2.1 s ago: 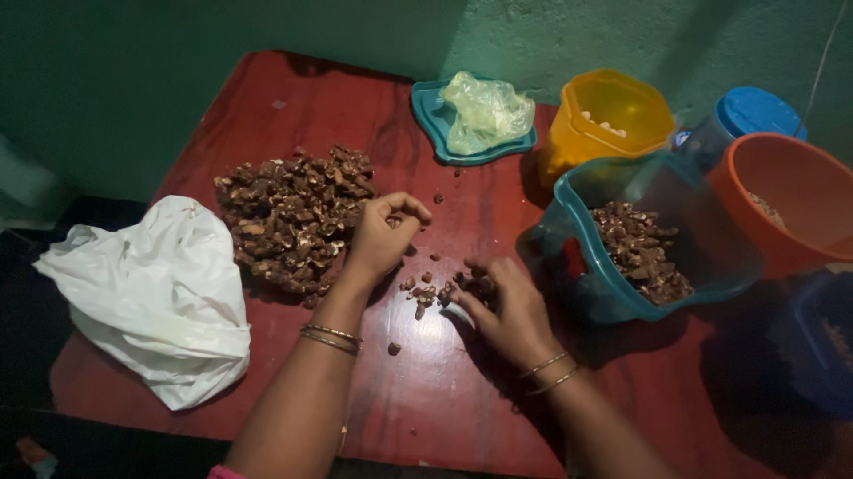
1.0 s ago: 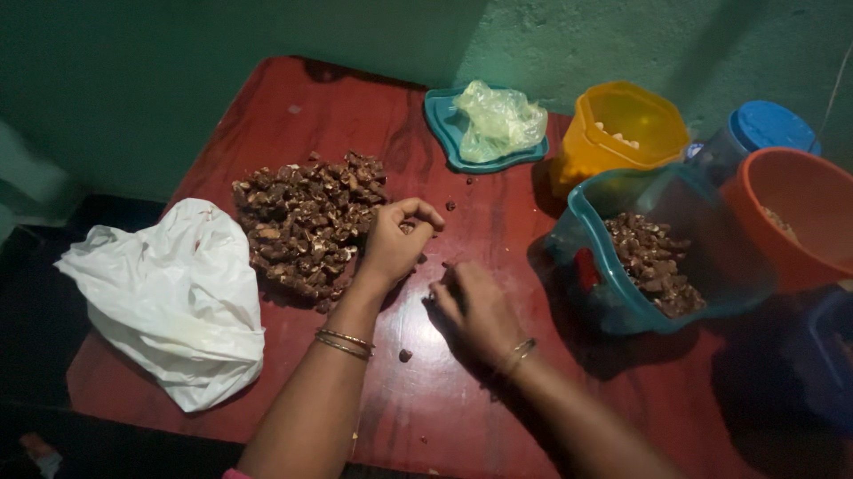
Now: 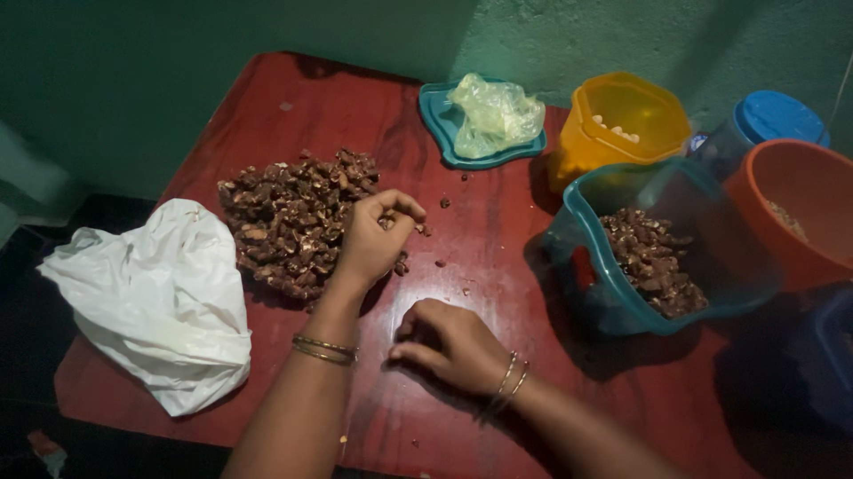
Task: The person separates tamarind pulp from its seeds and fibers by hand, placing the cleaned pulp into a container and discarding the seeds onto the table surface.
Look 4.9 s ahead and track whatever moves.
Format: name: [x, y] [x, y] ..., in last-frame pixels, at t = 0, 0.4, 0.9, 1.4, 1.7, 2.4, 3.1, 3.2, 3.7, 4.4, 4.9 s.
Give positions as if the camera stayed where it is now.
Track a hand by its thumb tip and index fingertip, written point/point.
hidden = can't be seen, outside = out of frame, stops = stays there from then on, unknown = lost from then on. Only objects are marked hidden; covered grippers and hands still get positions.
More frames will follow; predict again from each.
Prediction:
handful of tamarind pulp: [492, 269] [491, 266] [489, 263] [490, 261] [488, 259] [487, 262] [474, 260] [474, 260] [467, 262] [498, 257] [501, 256]
handful of tamarind pulp: [388, 220] [395, 228] [404, 237] [412, 246] [415, 233] [423, 244] [430, 255] [432, 254] [435, 258] [417, 229] hidden
left hand: [411, 216]/[421, 213] [421, 239]/[404, 216] [415, 267]/[397, 266] [410, 220]/[422, 234] [429, 227]/[425, 237] [429, 237]/[416, 233] [429, 225]/[441, 241] [430, 224]/[440, 242] [443, 223]/[445, 240] [428, 223]/[439, 205] [447, 226]/[445, 217]
right hand: [396, 355]/[409, 332] [393, 358]/[403, 341] [493, 242]/[485, 243] [509, 229]/[486, 236] [506, 228]/[480, 238] [506, 225]/[474, 241] [474, 245]/[460, 236] [472, 248]/[459, 237] [461, 254]/[445, 242] [534, 217]/[483, 222] [538, 219]/[487, 222]

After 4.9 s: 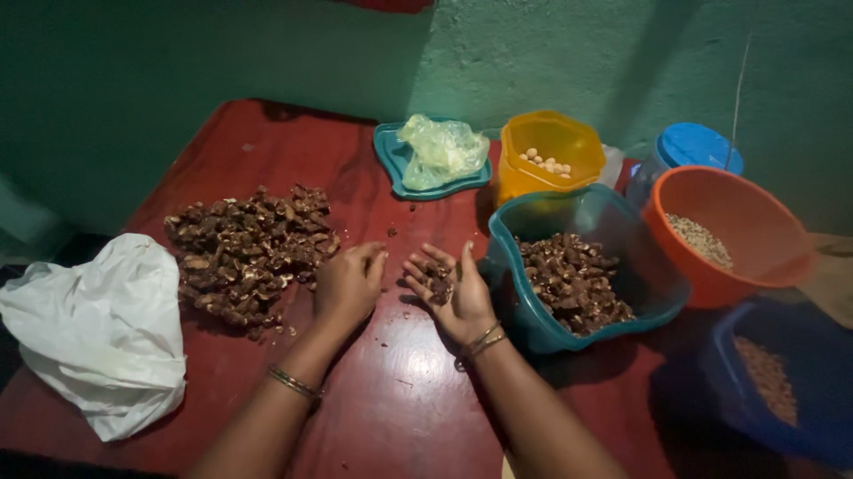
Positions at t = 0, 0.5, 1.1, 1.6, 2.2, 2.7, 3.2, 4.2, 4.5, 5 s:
handful of tamarind pulp: [439, 281] [437, 279] [435, 275] [434, 278] [429, 277] [424, 275] [415, 277] [420, 272] [421, 274] [425, 268]
handful of tamarind pulp: hidden hidden hidden [385, 296] [405, 291] [395, 282] [391, 279] [386, 276] [377, 275] [374, 270]
left hand: [380, 254]/[381, 246] [397, 238]/[386, 223] [382, 254]/[383, 263] [393, 271]/[395, 272] [436, 307]/[420, 283] [414, 282]/[411, 261] [404, 277]/[405, 253] stops
right hand: [470, 245]/[425, 249] [473, 245]/[428, 250] [475, 242]/[427, 248] [479, 244]/[430, 249] [480, 244]/[428, 249] [463, 245]/[419, 249] [420, 265]/[409, 262] [420, 266]/[407, 262] [425, 263]/[413, 260] [419, 266]/[413, 258]

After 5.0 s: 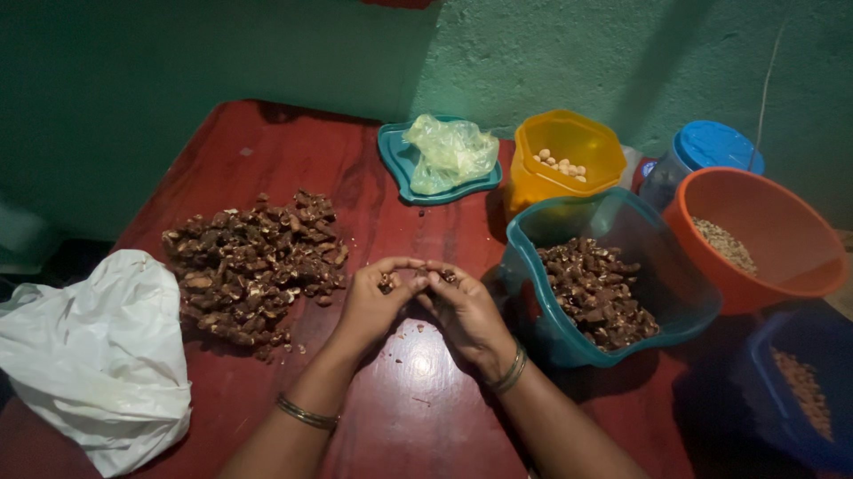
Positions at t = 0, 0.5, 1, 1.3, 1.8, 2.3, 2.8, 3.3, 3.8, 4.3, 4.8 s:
handful of tamarind pulp: [443, 279] [431, 287] [435, 285] [432, 296] [558, 252] [610, 294] hidden hidden hidden hidden hidden
left hand: [422, 283]/[424, 266] [401, 261]/[412, 267] [387, 256]/[401, 256] [379, 250]/[392, 263] [380, 246]/[387, 266] [384, 248]/[391, 268] [384, 247]/[391, 265] [377, 257]/[393, 261] [356, 254]/[378, 253] [361, 265]/[383, 250] [380, 271]/[398, 258]
right hand: [436, 277]/[428, 268] [441, 274]/[428, 269] [437, 273]/[430, 266] [437, 276]/[420, 273] [576, 225]/[557, 223] [607, 282]/[585, 282] [607, 273]/[598, 252] [630, 265]/[632, 262] [410, 307]/[406, 268] [393, 322]/[397, 278] [392, 318]/[396, 279]

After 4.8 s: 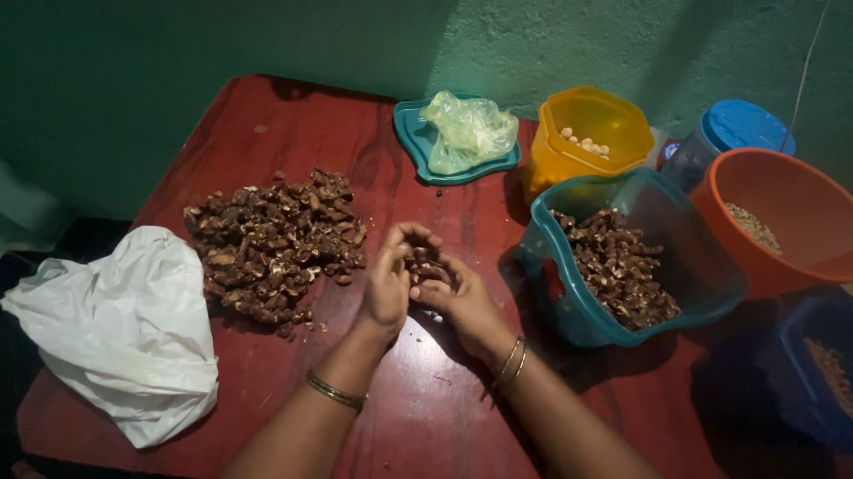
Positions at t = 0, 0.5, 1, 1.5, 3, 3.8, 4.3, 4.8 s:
pile of tamarind pieces: [273, 247] [273, 247] [273, 247] [273, 247] [268, 242] [274, 258] [281, 268] [309, 266]
handful of tamarind pulp: [425, 266] [430, 266] [435, 265] [436, 265] [444, 269] stops
left hand: [405, 247]/[422, 235] [451, 266]/[463, 237] [410, 248]/[383, 215] [395, 262]/[364, 228] [363, 210]/[348, 186] [396, 285]/[395, 250] [351, 257]/[347, 229] [306, 216]/[229, 181]
right hand: [416, 294]/[418, 257] [431, 282]/[428, 265] [436, 268]/[427, 252] [438, 269]/[431, 252] [444, 272]/[437, 255] [445, 269]/[438, 254] [445, 269]/[438, 253] [454, 256]/[446, 246]

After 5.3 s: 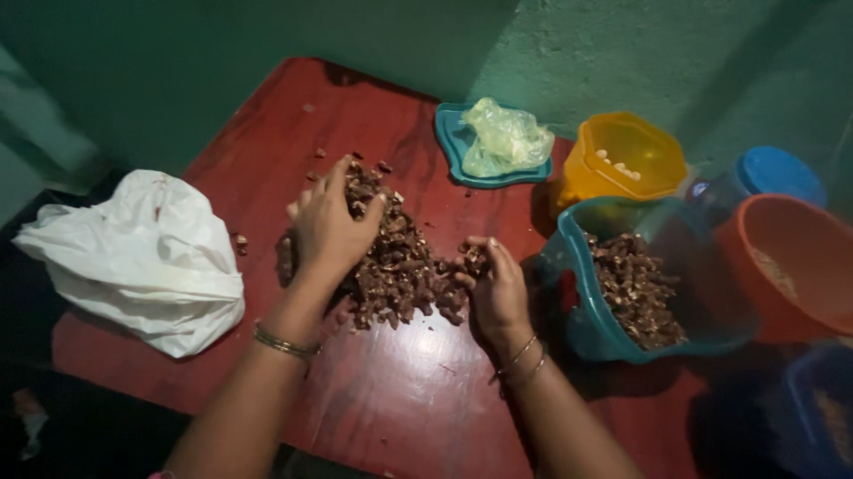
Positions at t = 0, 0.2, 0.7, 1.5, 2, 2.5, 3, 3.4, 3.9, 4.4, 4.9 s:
pile of tamarind pieces: [372, 253] [375, 255] [338, 242] stops
left hand: [380, 198]/[340, 156] [377, 194]/[339, 148] [449, 304]/[454, 297] [442, 232]/[463, 230] [471, 264]/[462, 229] [462, 258]/[458, 236] [456, 251]/[453, 233] [451, 251]/[453, 230] [466, 261]/[461, 236] [458, 234]/[454, 230] [446, 253]/[446, 229]
right hand: [493, 245]/[474, 242] [499, 244]/[484, 241] [513, 236]/[483, 232] [491, 250]/[481, 224] [481, 246]/[475, 233] [489, 241]/[466, 231] [470, 256]/[468, 234] [475, 252]/[468, 236] [479, 251]/[468, 237] [482, 248]/[466, 235] [469, 254]/[462, 246]

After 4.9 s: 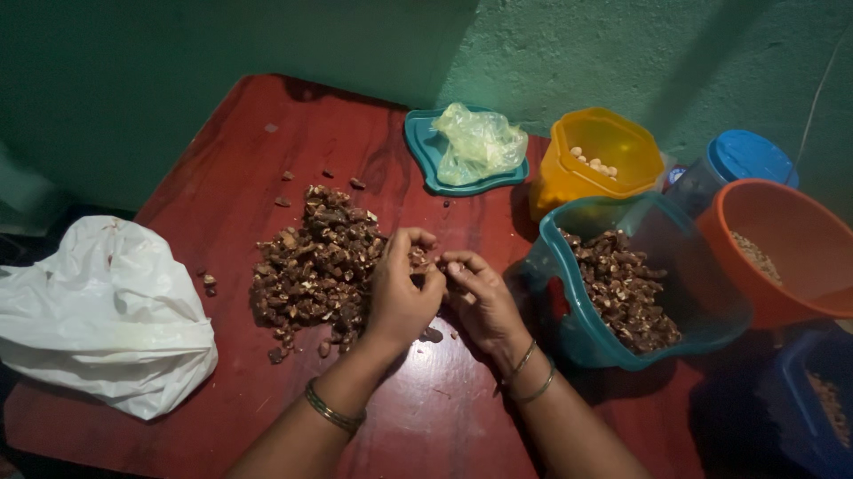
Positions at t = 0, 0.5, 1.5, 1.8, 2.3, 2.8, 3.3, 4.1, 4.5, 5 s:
handful of tamarind pulp: [456, 279] [459, 280] [517, 271] [653, 255] hidden hidden hidden hidden hidden hidden
clump of seeded tamarind: [420, 258] [431, 259] [417, 254] [421, 254] [425, 255] [440, 262] [453, 269] stops
left hand: [433, 270]/[430, 245] [438, 275]/[438, 235] [439, 254]/[425, 229] [446, 260]/[421, 234] [446, 260]/[432, 228] [444, 273]/[446, 229] [452, 282]/[461, 240] [445, 274]/[454, 239] [451, 279]/[458, 242] [445, 263]/[447, 255]
right hand: [456, 267]/[448, 259] [451, 268]/[449, 261] [492, 256]/[493, 244] [623, 237]/[635, 222] [632, 241]/[631, 213] [456, 285]/[472, 247] [461, 279]/[470, 252] [485, 269]/[471, 253] [467, 274]/[462, 263] [483, 271]/[474, 263]

